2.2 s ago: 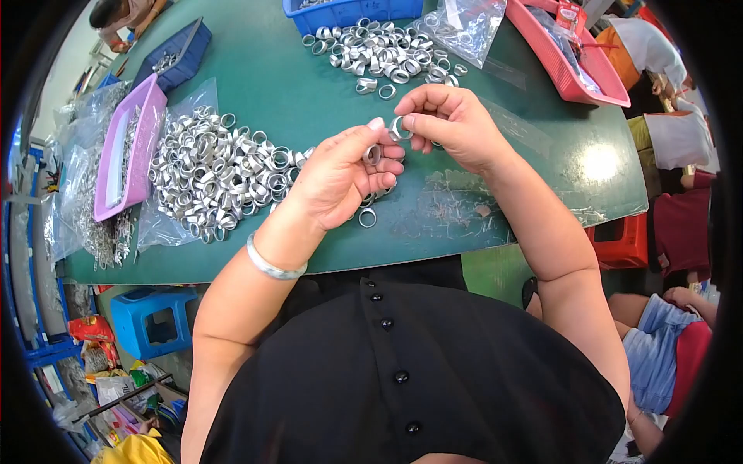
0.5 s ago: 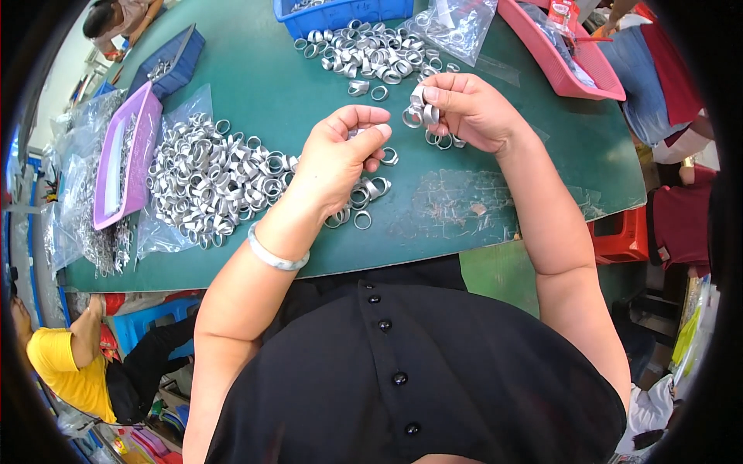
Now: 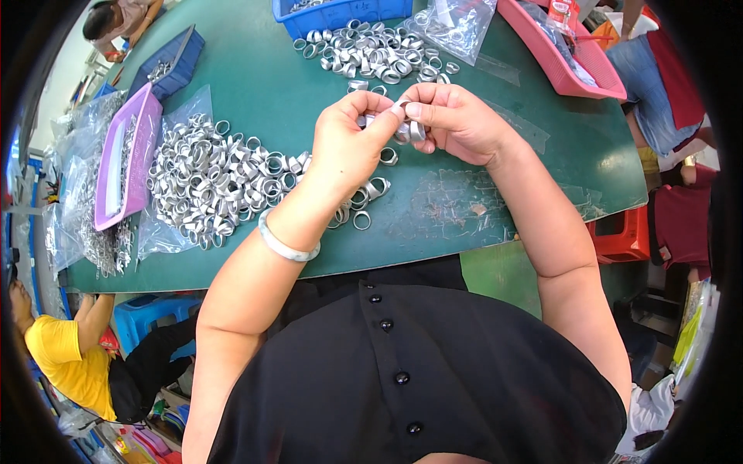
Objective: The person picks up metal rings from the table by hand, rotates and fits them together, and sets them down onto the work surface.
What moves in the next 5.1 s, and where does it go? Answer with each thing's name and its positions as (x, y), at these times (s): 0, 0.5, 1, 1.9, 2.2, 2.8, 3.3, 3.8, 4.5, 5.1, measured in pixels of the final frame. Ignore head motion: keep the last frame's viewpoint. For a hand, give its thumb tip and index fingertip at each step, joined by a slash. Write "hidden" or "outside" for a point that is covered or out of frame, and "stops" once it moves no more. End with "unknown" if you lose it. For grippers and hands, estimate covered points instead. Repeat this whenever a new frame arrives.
bunch of silver rings: (366, 122) (370, 117) (364, 142) (367, 138) (368, 144) (362, 129) (369, 149) (382, 155) (374, 126) hidden
small cluster of silver rings: (410, 130) (407, 130) (405, 122) (403, 126) (402, 128) (420, 111) (408, 109) (413, 115) hidden hidden
left hand: (403, 113)/(394, 106) (363, 107)/(373, 102) (367, 107)/(377, 114) (365, 112)/(379, 112) (372, 113)/(381, 110) (355, 112)/(371, 104) (354, 112)/(381, 120) (379, 116)/(404, 126) (385, 120)/(389, 111) (398, 188)/(406, 176)
right hand: (409, 108)/(400, 114) (410, 108)/(401, 104) (412, 103)/(401, 96) (404, 114)/(394, 101) (404, 116)/(394, 101) (422, 89)/(412, 94) (410, 97)/(398, 90) (411, 103)/(398, 101) (434, 87)/(421, 75) (441, 152)/(432, 128)

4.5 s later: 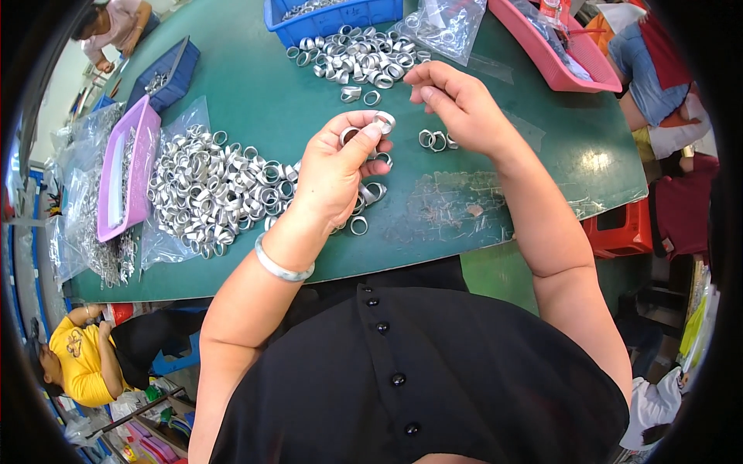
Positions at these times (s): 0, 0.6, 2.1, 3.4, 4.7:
silver signet ring: hidden (426, 139) (396, 125) (386, 129) (408, 116)
silver signet ring: hidden hidden (373, 141) hidden (363, 127)
left hand: (377, 125)/(382, 116) (394, 192)/(402, 179) (381, 149)/(370, 111) (361, 122)/(374, 134) (350, 130)/(365, 118)
right hand: (425, 89)/(413, 79) (436, 154)/(427, 131) (404, 139)/(388, 110) (402, 142)/(378, 101) (418, 122)/(388, 95)

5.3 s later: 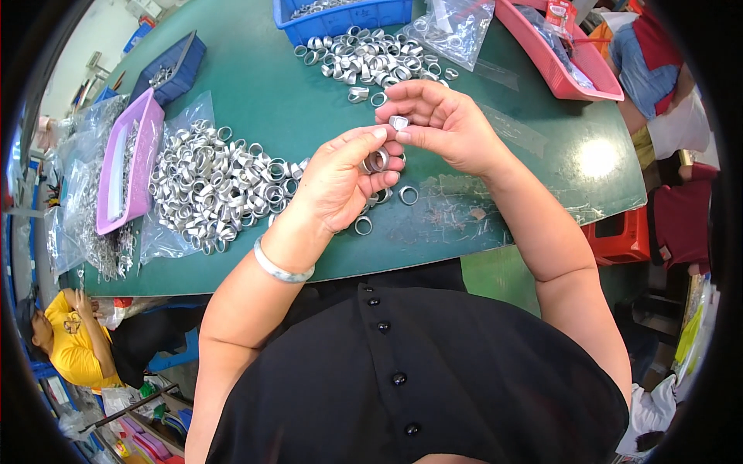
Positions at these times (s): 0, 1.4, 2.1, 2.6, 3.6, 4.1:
silver signet ring: hidden (393, 131) (391, 127) (390, 121) (409, 92) outside
left hand: (378, 129)/(391, 132) (382, 132)/(389, 133) (374, 128)/(384, 133) (375, 122)/(384, 124) (354, 138)/(365, 126) (366, 162)/(372, 149)
right hand: (403, 132)/(387, 95) (402, 141)/(383, 102) (399, 139)/(385, 102) (399, 138)/(385, 96) (412, 106)/(408, 72) outside

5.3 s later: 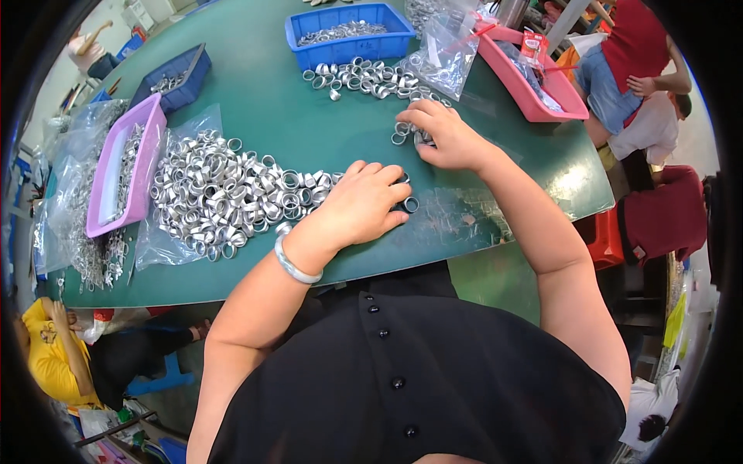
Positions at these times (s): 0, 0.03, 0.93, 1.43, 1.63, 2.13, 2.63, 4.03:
silver signet ring: hidden hidden (370, 152) (370, 152) (370, 152) (370, 140) (368, 129) (362, 142)
left hand: (401, 217)/(408, 190) (401, 218)/(407, 193) (354, 154)/(348, 138) (357, 147)/(353, 146) (356, 137)/(360, 136) (352, 152)/(340, 114) (348, 146)/(348, 127) (347, 141)/(359, 143)
right hand: (423, 148)/(402, 123) (421, 149)/(401, 122) (380, 155)/(370, 137) (376, 159)/(369, 135) (377, 162)/(369, 144) (375, 153)/(368, 136) (374, 140)/(369, 124) (361, 157)/(357, 136)

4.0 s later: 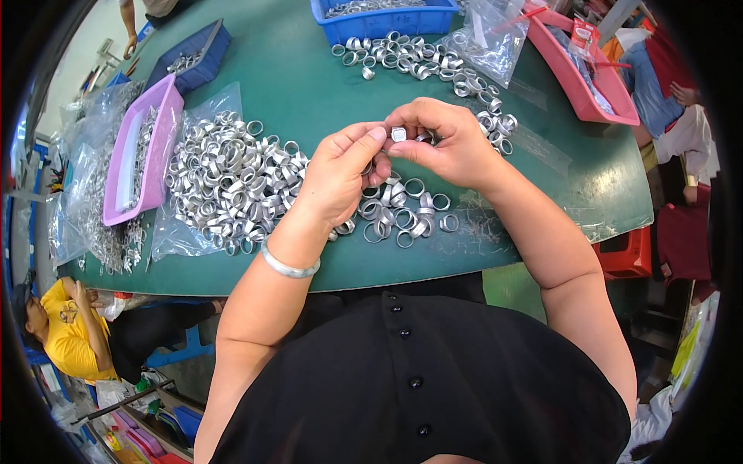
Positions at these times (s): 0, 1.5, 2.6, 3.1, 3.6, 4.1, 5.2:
silver signet ring: (398, 135) (405, 131) (380, 133) (392, 124) (388, 125) (383, 121) hidden
left hand: (380, 131)/(394, 132) (368, 122)/(381, 120) (363, 120)/(376, 136) (367, 122)/(381, 136) (378, 127)/(383, 129) (363, 125)/(377, 119) (391, 146)/(388, 125)
right hand: (396, 150)/(392, 125) (414, 129)/(397, 93) (396, 138)/(386, 120) (398, 135)/(389, 131) (403, 140)/(397, 130) (417, 127)/(401, 113) (401, 136)/(401, 133)

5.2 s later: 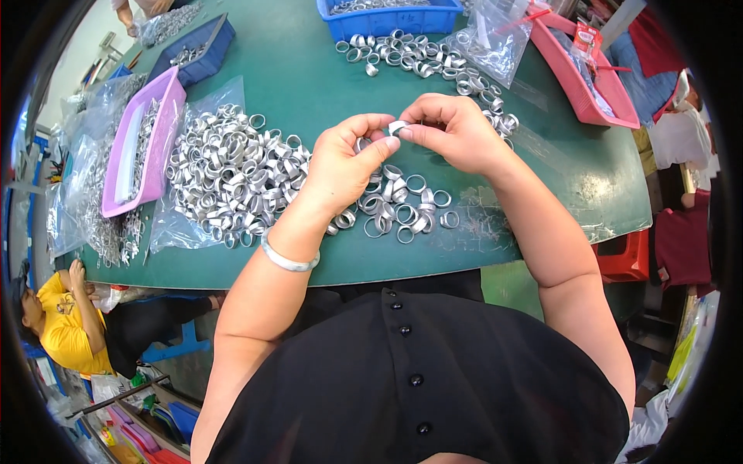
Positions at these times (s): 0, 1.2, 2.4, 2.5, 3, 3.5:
silver signet ring: (363, 145) (380, 158) hidden hidden (363, 147) (373, 157)
silver signet ring: (397, 128) (403, 124) (393, 118) (395, 120) (373, 128) hidden
left hand: (395, 142)/(393, 121) (391, 129)/(399, 136) (387, 128)/(394, 130) (388, 131)/(397, 125) (364, 126)/(380, 110) (379, 127)/(389, 125)
right hand: (405, 132)/(405, 129) (420, 134)/(401, 93) (409, 135)/(405, 126) (411, 132)/(408, 118) (422, 136)/(413, 121) (409, 125)/(402, 123)

